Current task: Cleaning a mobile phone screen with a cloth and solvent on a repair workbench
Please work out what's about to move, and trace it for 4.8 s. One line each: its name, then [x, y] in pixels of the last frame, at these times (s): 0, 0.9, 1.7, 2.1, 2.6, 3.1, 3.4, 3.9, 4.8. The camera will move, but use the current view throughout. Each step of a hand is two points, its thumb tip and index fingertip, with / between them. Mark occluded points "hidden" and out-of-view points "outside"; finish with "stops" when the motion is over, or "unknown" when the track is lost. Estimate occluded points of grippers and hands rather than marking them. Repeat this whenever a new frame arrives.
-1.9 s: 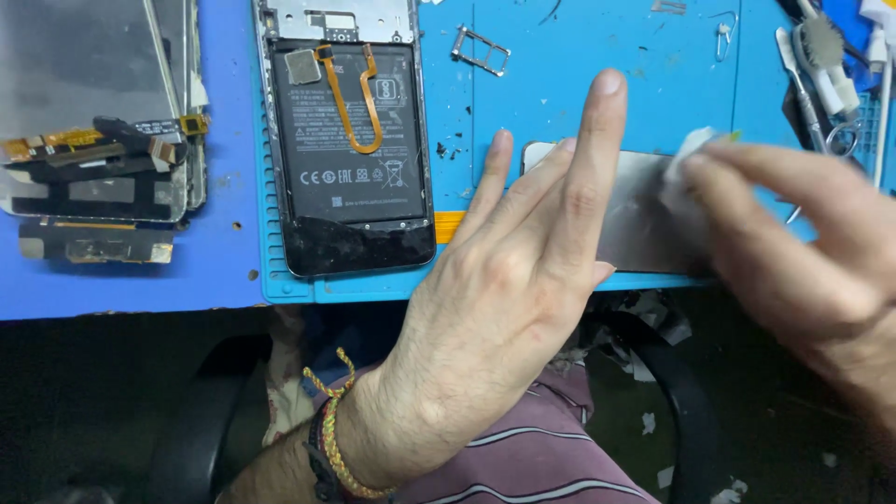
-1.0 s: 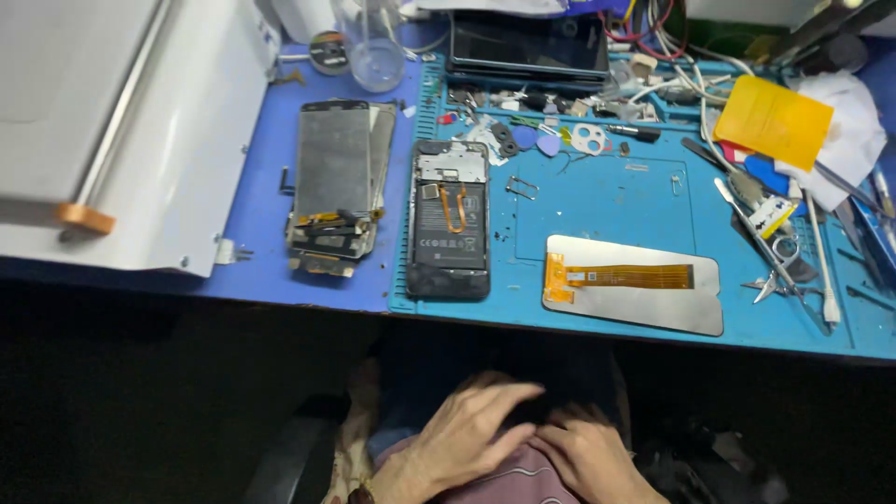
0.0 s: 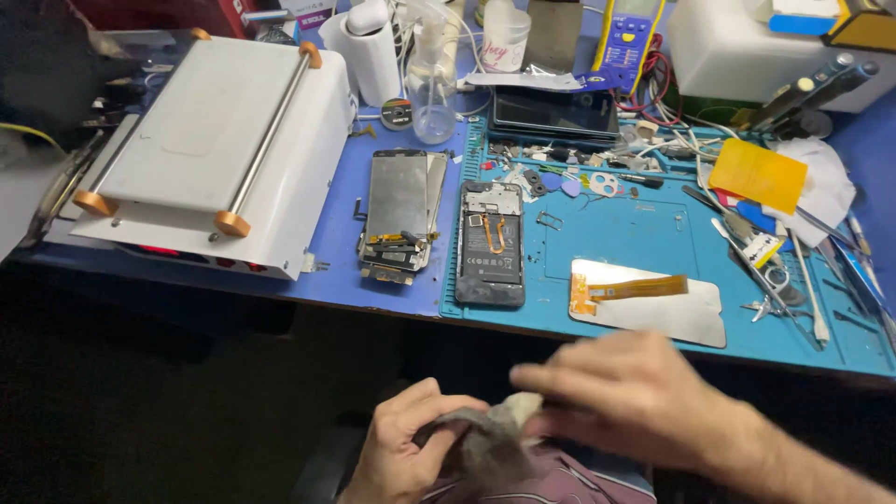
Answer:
grey cleaning cloth: [493, 441] [243, 471] outside [244, 478] [336, 421] [410, 374] [553, 410] [705, 442] [692, 317]
clear plastic spray bottle: [431, 87] [422, 382] [372, 501] [391, 452] [416, 90] hidden hidden hidden hidden
left hand: [462, 418]/[486, 411] [190, 473]/[257, 386] outside/[229, 432] [171, 482]/[245, 404] [285, 395]/[346, 364] [366, 352]/[427, 326] [535, 364]/[566, 366] [670, 455]/[668, 443] [640, 309]/[617, 257]
right hand: [526, 429]/[515, 378] [409, 404]/[351, 348] outside/[352, 476] [373, 437]/[375, 423] [421, 32]/[417, 47] [518, 198]/[526, 147] [588, 399]/[585, 394] [729, 424]/[721, 421] [722, 335]/[693, 316]

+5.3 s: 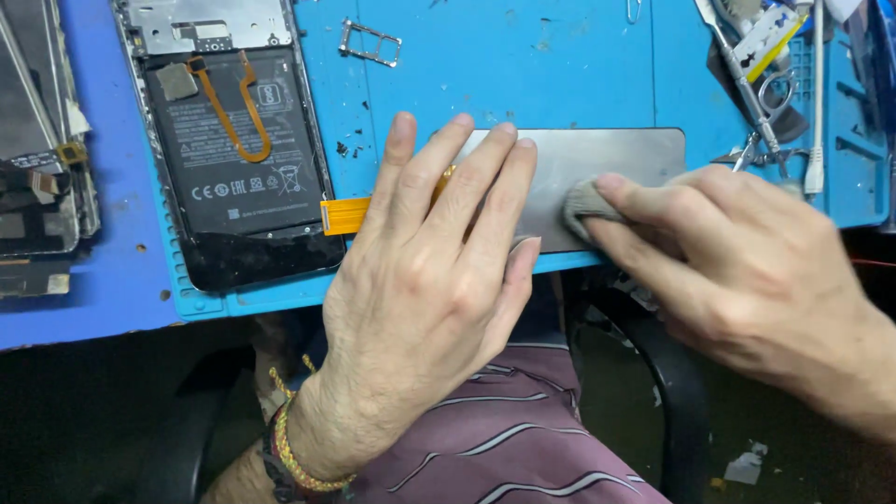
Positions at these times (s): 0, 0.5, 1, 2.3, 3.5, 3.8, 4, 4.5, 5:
phone display panel with silver back and orange flex cable: [560, 190] [558, 185] [563, 185] [551, 181] [563, 191] [566, 186] [569, 185] [574, 186] [578, 182]
grey cleaning cloth: [591, 209] [590, 213] [569, 207] [549, 180] [568, 191] [591, 201] [586, 204] [553, 208] [541, 195]
left hand: [531, 235]/[525, 144] [526, 235]/[519, 145] [525, 236]/[520, 130] [512, 226]/[472, 113] [521, 228]/[476, 118] [519, 228]/[478, 118] [520, 228]/[478, 122] [523, 218]/[490, 127] [502, 212]/[502, 115]
right hand: [652, 243]/[607, 211] [665, 247]/[609, 221] [625, 226]/[575, 208] [624, 199]/[566, 187] [627, 202]/[572, 195] [633, 214]/[580, 199] [631, 219]/[579, 201] [609, 223]/[566, 205] [587, 216]/[546, 194]

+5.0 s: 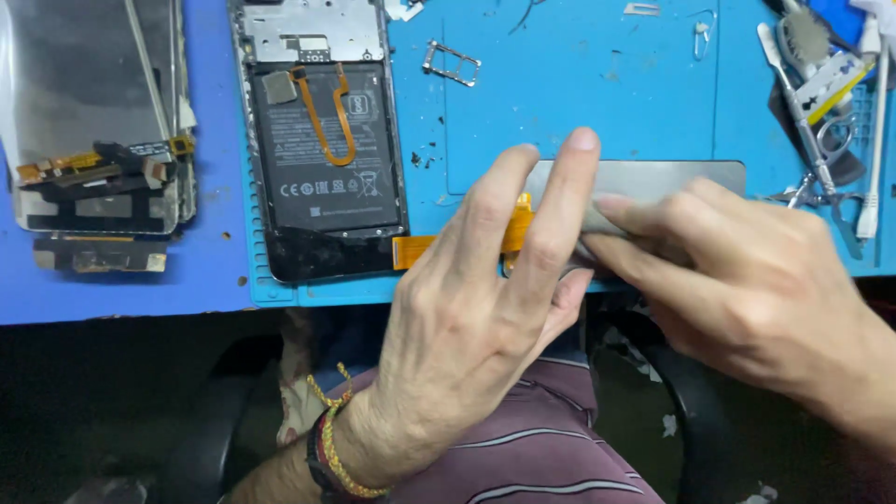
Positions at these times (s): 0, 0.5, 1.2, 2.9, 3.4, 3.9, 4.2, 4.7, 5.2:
phone display panel with silver back and orange flex cable: [630, 214] [629, 216] [616, 222] [622, 203] [620, 227] [651, 228] [660, 235] [669, 239] [654, 241]
grey cleaning cloth: [595, 224] [583, 218] [633, 205] [558, 192] [627, 176] [596, 188] [587, 186] [588, 172] [694, 166]
left hand: [555, 237]/[581, 153] [567, 242]/[565, 149] [577, 298]/[587, 260] [564, 284]/[586, 259] [603, 269]/[614, 266] [603, 278]/[623, 278] [612, 283]/[620, 285] [616, 300]/[629, 286] [619, 279]/[631, 283]
right hand: [640, 249]/[601, 224] [633, 241]/[588, 214] [666, 225]/[618, 206] [565, 244]/[525, 194] [639, 233]/[595, 186] [628, 245]/[589, 193] [630, 246]/[586, 195] [619, 227]/[578, 182] [698, 228]/[652, 172]

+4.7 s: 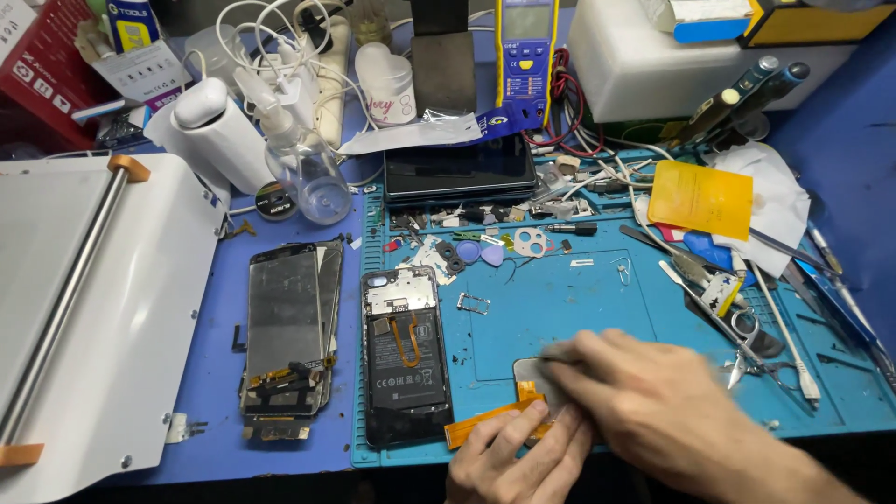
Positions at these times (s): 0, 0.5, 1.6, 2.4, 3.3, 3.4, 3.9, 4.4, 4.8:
phone display panel with silver back and orange flex cable: [599, 396] [596, 399] [601, 400] [598, 390] [567, 389] [563, 389] [559, 387] [587, 386] [606, 390]
grey cleaning cloth: [559, 360] [625, 352] [561, 359] [653, 351] [539, 360] [527, 362] [523, 359] [630, 352] [679, 352]
left hand: [573, 435]/[588, 429] [581, 425]/[589, 427] [577, 427]/[590, 425] [572, 432]/[586, 418] [554, 425]/[564, 420] [549, 430]/[563, 421] [549, 429]/[563, 421] [576, 420]/[580, 416] [578, 419]/[591, 416]
right hand: [585, 393]/[554, 366] [644, 391]/[600, 357] [605, 399]/[572, 366] [677, 372]/[632, 353] [569, 368]/[540, 362] [552, 368]/[529, 363] [550, 372]/[525, 362] [648, 364]/[621, 357] [690, 372]/[645, 357]

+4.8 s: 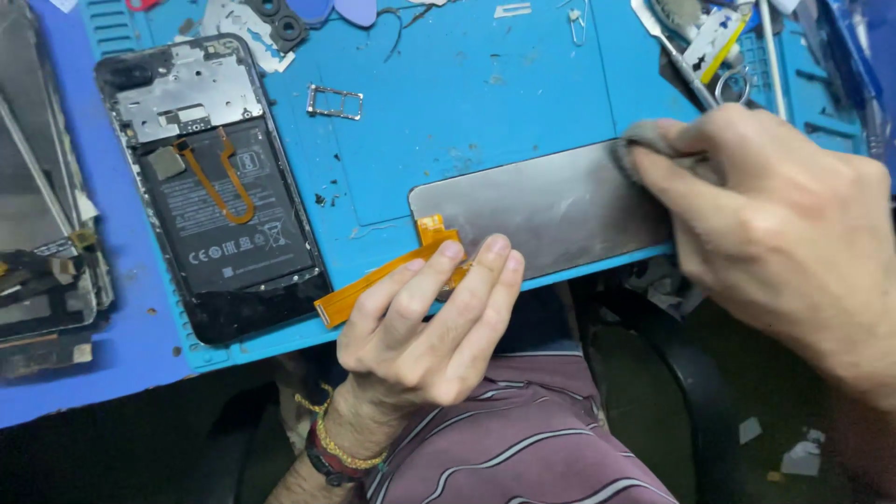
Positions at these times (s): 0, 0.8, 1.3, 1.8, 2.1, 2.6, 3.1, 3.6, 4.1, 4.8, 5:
phone display panel with silver back and orange flex cable: [539, 218] [537, 232] [536, 231] [553, 221] [567, 226] [539, 241] [520, 245] [509, 247] [510, 243] [535, 234] [541, 236]
grey cleaning cloth: [644, 146] [633, 153] [617, 170] [593, 211] [660, 232] [485, 245] [508, 191] [549, 202] [499, 276] [572, 213] [574, 213]
left hand: [498, 266]/[516, 257] [503, 281]/[521, 266] [506, 279]/[527, 268] [510, 280]/[531, 264] [518, 321]/[550, 278] [469, 318]/[433, 255] [445, 337]/[428, 256] [422, 324]/[426, 260] [426, 308]/[428, 257] [439, 317]/[498, 283] [442, 315]/[481, 278]
right hand: [654, 174]/[593, 159] [657, 202]/[612, 161] [624, 217]/[598, 187] [628, 246]/[599, 213] [725, 261]/[658, 224] [568, 286]/[501, 248] [557, 230]/[519, 185] [605, 247]/[552, 199] [553, 292]/[488, 275] [604, 232]/[560, 216] [610, 233]/[565, 218]

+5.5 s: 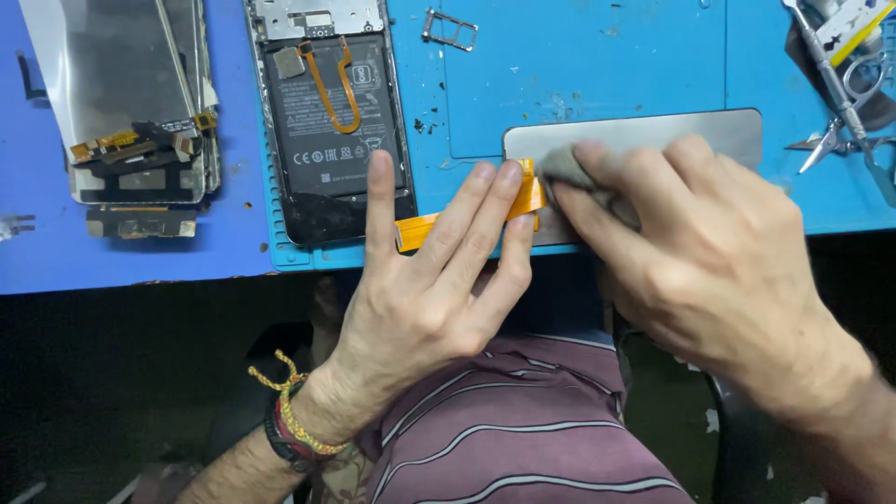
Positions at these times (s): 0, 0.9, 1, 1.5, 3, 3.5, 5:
phone display panel with silver back and orange flex cable: [633, 176] [620, 185] [620, 186] [606, 181] [630, 181] [622, 194] [649, 178]
grey cleaning cloth: [571, 169] [566, 172] [565, 173] [554, 141] [555, 233] [553, 250] [631, 227]
left hand: [527, 240]/[523, 221] [515, 233]/[511, 230] [514, 233]/[513, 225] [522, 232]/[514, 235] [521, 228]/[518, 217] [513, 232]/[507, 233] [528, 216]/[538, 208]
right hand: [608, 207]/[567, 195] [613, 185]/[561, 176] [600, 211]/[559, 195] [603, 153]/[540, 155] [603, 275]/[553, 249] [601, 273]/[541, 255] [687, 261]/[640, 239]

